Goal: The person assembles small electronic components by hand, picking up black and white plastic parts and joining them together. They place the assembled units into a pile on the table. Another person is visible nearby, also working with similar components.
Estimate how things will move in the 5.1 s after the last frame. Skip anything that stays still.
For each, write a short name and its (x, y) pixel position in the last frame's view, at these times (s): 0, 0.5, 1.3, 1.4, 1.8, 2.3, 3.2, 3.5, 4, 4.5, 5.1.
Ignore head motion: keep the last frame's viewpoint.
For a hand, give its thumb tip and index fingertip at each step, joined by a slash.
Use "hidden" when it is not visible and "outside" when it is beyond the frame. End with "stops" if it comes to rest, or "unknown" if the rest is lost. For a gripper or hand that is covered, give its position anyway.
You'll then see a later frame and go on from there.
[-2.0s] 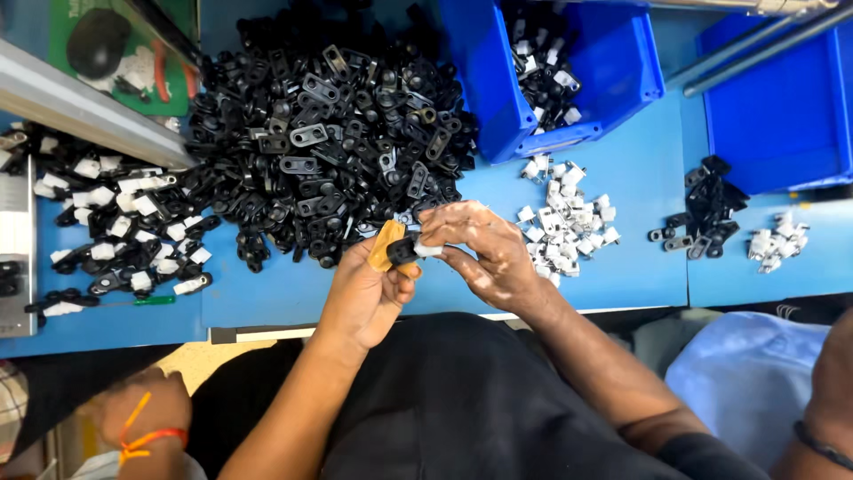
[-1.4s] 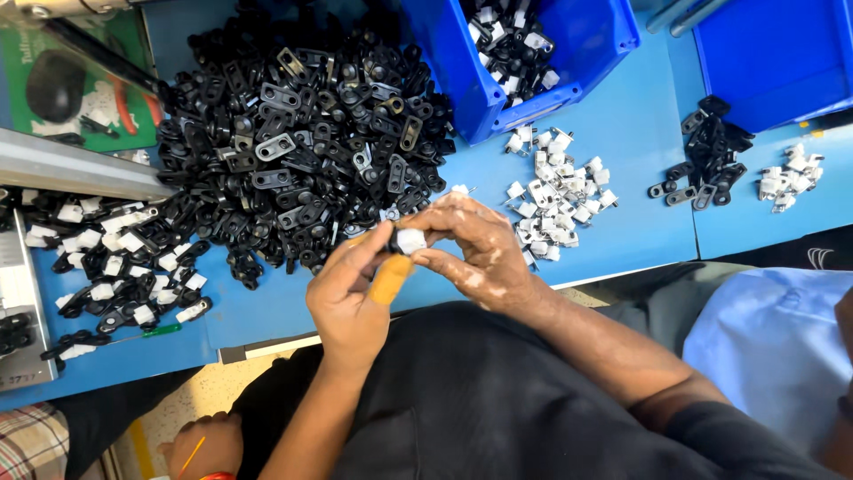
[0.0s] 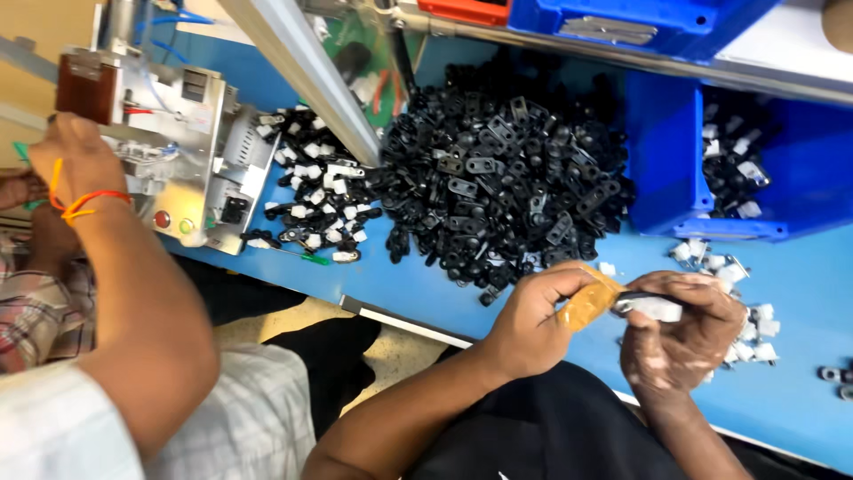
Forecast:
black oval plastic part: (642, 297) (592, 273) (604, 285) (612, 286) (594, 289) hidden hidden hidden hidden hidden hidden
white plastic part with metal bracket: (656, 309) (611, 301) (593, 314) (598, 313) (602, 300) hidden hidden hidden hidden hidden hidden
black oval plastic part: hidden hidden hidden hidden hidden hidden (554, 277) (546, 283) (592, 293) (602, 278) (619, 293)
white plastic part with metal bracket: (606, 269) (606, 269) (606, 269) (606, 269) (606, 269) (606, 269) (577, 264) (576, 281) (593, 279) (599, 293) (635, 298)
left hand: (588, 306)/(604, 305) (581, 296)/(576, 274) (591, 288)/(586, 292) (597, 289)/(587, 291) (562, 255)/(576, 275) (564, 278)/(566, 263) (545, 263)/(562, 256) (540, 260)/(555, 273) (583, 292)/(586, 258) (583, 289)/(583, 280) (580, 309)/(579, 305)
right hand: (631, 318)/(683, 298) (591, 303)/(607, 282) (561, 322)/(607, 295) (565, 326)/(617, 297) (580, 321)/(603, 268) (635, 266)/(644, 241) (586, 271)/(590, 248) (584, 285)/(586, 268) (597, 289)/(606, 266) (591, 306)/(629, 277) (616, 304)/(652, 292)

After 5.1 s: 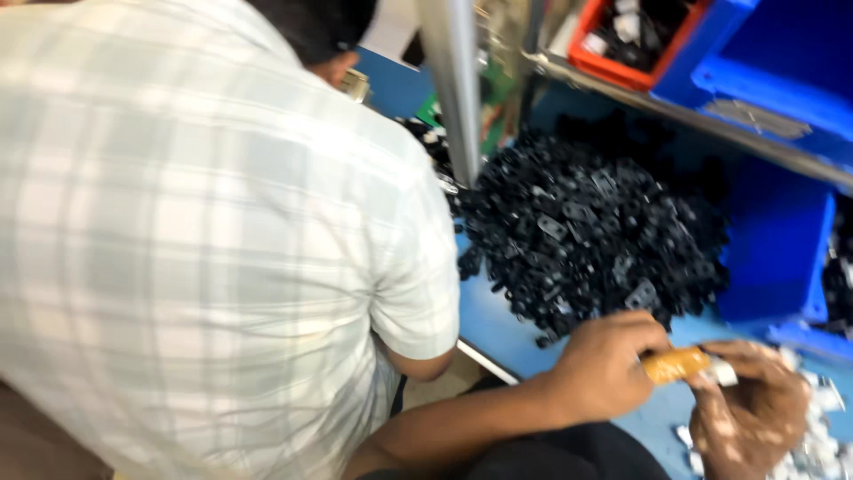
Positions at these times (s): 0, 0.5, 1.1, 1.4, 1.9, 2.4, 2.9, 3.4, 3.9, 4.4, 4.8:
black oval plastic part: (706, 360) (736, 381) (712, 359) (692, 341) (711, 358) (698, 353) (701, 352) hidden hidden hidden hidden
white plastic part with metal bracket: (721, 372) (756, 399) (707, 391) (707, 371) (674, 379) (670, 377) (692, 370) hidden hidden hidden hidden
white plastic part with metal bracket: hidden hidden hidden hidden hidden hidden hidden hidden hidden (677, 352) (697, 344)
left hand: (663, 363)/(662, 358) (668, 378)/(687, 375) (682, 364)/(695, 339) (652, 340)/(679, 337) (688, 350)/(674, 351) (692, 352)/(674, 348) (677, 335)/(675, 345) (630, 337)/(633, 316) (635, 340)/(643, 330) (612, 342)/(650, 310) (618, 341)/(647, 322)
right hand: (697, 373)/(740, 372) (730, 404)/(765, 391) (678, 380)/(708, 371) (679, 371)/(712, 357) (652, 376)/(706, 368) (638, 379)/(697, 365) (655, 368)/(719, 360) outside (733, 394)/(744, 387) (679, 367)/(691, 346) (692, 351)/(690, 333)

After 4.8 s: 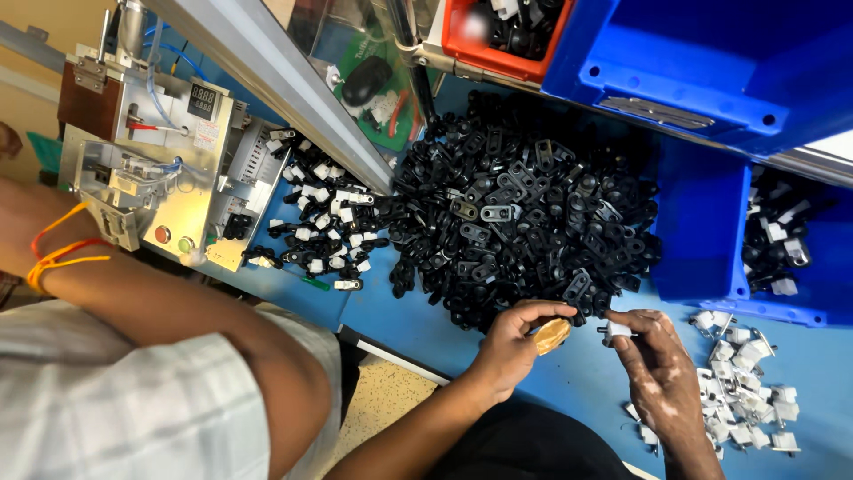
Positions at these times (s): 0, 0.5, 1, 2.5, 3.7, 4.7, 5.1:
black oval plastic part: (565, 324) (560, 326) (561, 332) (569, 324) (539, 330) (555, 358) (562, 335)
white plastic part with metal bracket: (618, 329) (614, 323) (614, 319) (594, 313) (576, 316) (564, 344) (574, 340)
left hand: (548, 338)/(571, 315) (548, 332)/(566, 302) (548, 329)/(566, 306) (553, 331)/(571, 305) (523, 318)/(540, 313) (541, 356)/(547, 334) (550, 360)/(554, 323)
right hand: (614, 338)/(611, 318) (610, 336)/(614, 315) (614, 334)/(615, 312) (597, 326)/(601, 304) (578, 332)/(582, 310) (566, 351)/(567, 336) (574, 356)/(588, 326)

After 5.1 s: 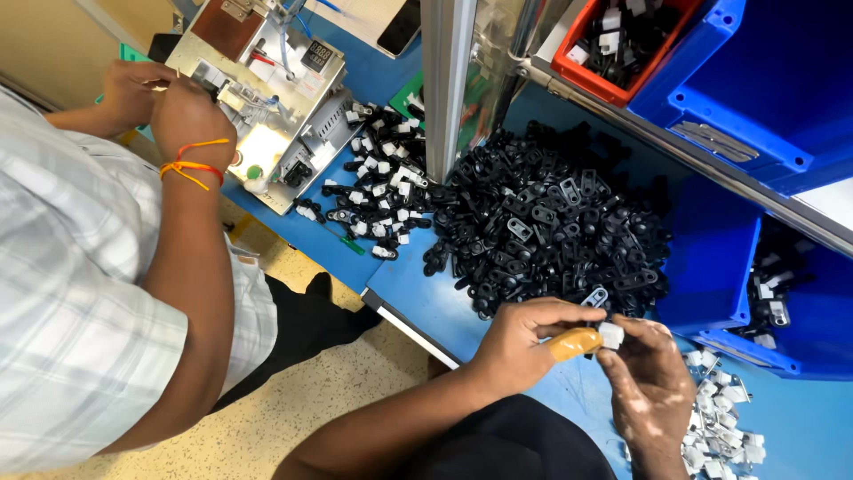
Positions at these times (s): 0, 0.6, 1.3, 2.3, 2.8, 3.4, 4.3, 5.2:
black oval plastic part: (600, 328) (594, 350) (607, 356) (612, 357) (584, 352) (584, 356) (831, 361) hidden
white plastic part with metal bracket: (610, 335) (609, 349) (615, 366) (630, 368) (592, 362) (567, 375) (850, 375) hidden
left hand: (587, 344)/(599, 311) (565, 342)/(580, 338) (573, 350)/(577, 352) (595, 352)/(593, 349) (580, 343)/(582, 335) (574, 340)/(571, 350) (560, 336)/(563, 323) (552, 324)/(574, 307)
right hand: (602, 353)/(623, 328) (594, 359)/(623, 343) (590, 374)/(634, 359) (607, 359)/(618, 349) (573, 371)/(599, 342) (548, 381)/(589, 364) (844, 396)/outside (693, 367)/(690, 365)

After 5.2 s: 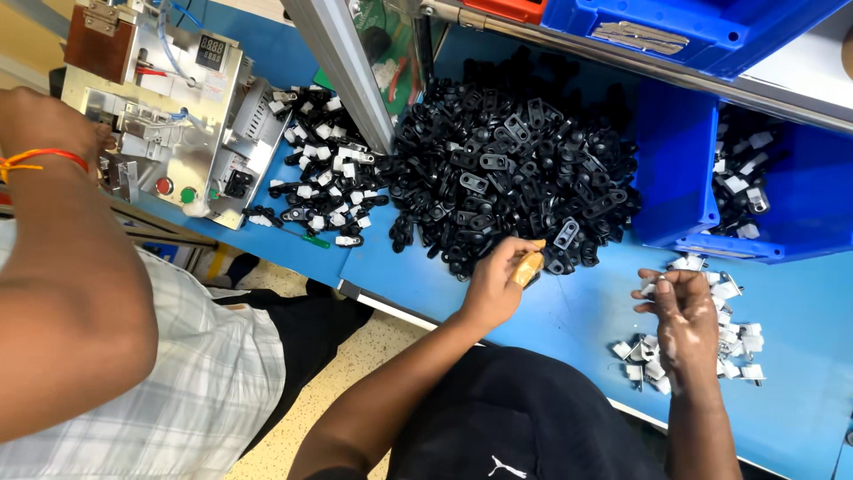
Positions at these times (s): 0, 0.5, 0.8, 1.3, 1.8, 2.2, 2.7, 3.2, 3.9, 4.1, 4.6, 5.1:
black oval plastic part: (532, 275) (565, 284) (570, 332) (567, 335) (561, 293) (551, 290) (548, 289) (582, 292) (600, 274) (600, 288) (615, 291) (618, 287)
white plastic part with metal bracket: (653, 285) (599, 287) (595, 279) (654, 271) (582, 293) (578, 290) (564, 293) (576, 279) (591, 282) (598, 292) (604, 304) (622, 307)
left hand: (519, 274)/(536, 252) (529, 284)/(541, 269) (534, 277)/(546, 260) (556, 352)/(568, 329) (556, 305)/(564, 286) (538, 290)/(557, 266) (531, 279)/(547, 288) (550, 291)/(558, 260) (576, 278)/(568, 282) (571, 285)/(576, 292) (583, 286)/(572, 296) (597, 293)/(588, 276)
right hand: (663, 280)/(660, 279) (597, 302)/(612, 290) (587, 288)/(594, 264) (648, 286)/(661, 261) (577, 305)/(577, 290) (572, 303)/(577, 286) (568, 304)/(570, 292) (580, 290)/(587, 266) (574, 296)/(601, 276) (574, 305)/(609, 284) (575, 311)/(600, 289) (587, 306)/(609, 293)

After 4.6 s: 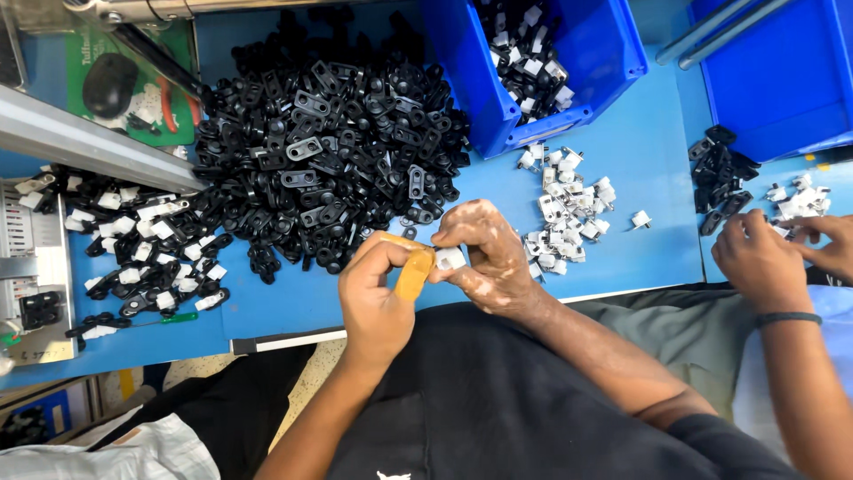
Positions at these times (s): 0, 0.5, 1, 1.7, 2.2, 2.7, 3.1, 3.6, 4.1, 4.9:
black oval plastic part: (440, 249) (438, 246) (432, 233) (444, 246) (437, 256) hidden hidden hidden hidden hidden
white plastic part with metal bracket: (450, 259) (466, 254) (426, 263) (432, 278) (443, 267) hidden hidden hidden hidden hidden
black oval plastic part: hidden hidden hidden hidden hidden hidden (399, 276) (417, 255) (415, 273) (437, 259)
white plastic part with metal bracket: hidden hidden hidden hidden hidden hidden (527, 236) (486, 247) (454, 258) (471, 237)
left hand: (423, 253)/(422, 265) (438, 253)/(426, 239) (413, 232)/(413, 233) (431, 251)/(427, 257) (419, 242)/(431, 255) (390, 283)/(387, 261) (408, 286)/(395, 275) (406, 275)/(417, 240) (402, 263)/(412, 248) (426, 246)/(440, 241)
right hand: (431, 278)/(440, 248) (435, 269)/(448, 248) (424, 280)/(427, 243) (431, 285)/(448, 257) (439, 296)/(445, 252) (538, 256)/(537, 217) (523, 251)/(532, 228) (471, 260)/(472, 239) (458, 259)/(449, 244) (476, 251)/(470, 232)

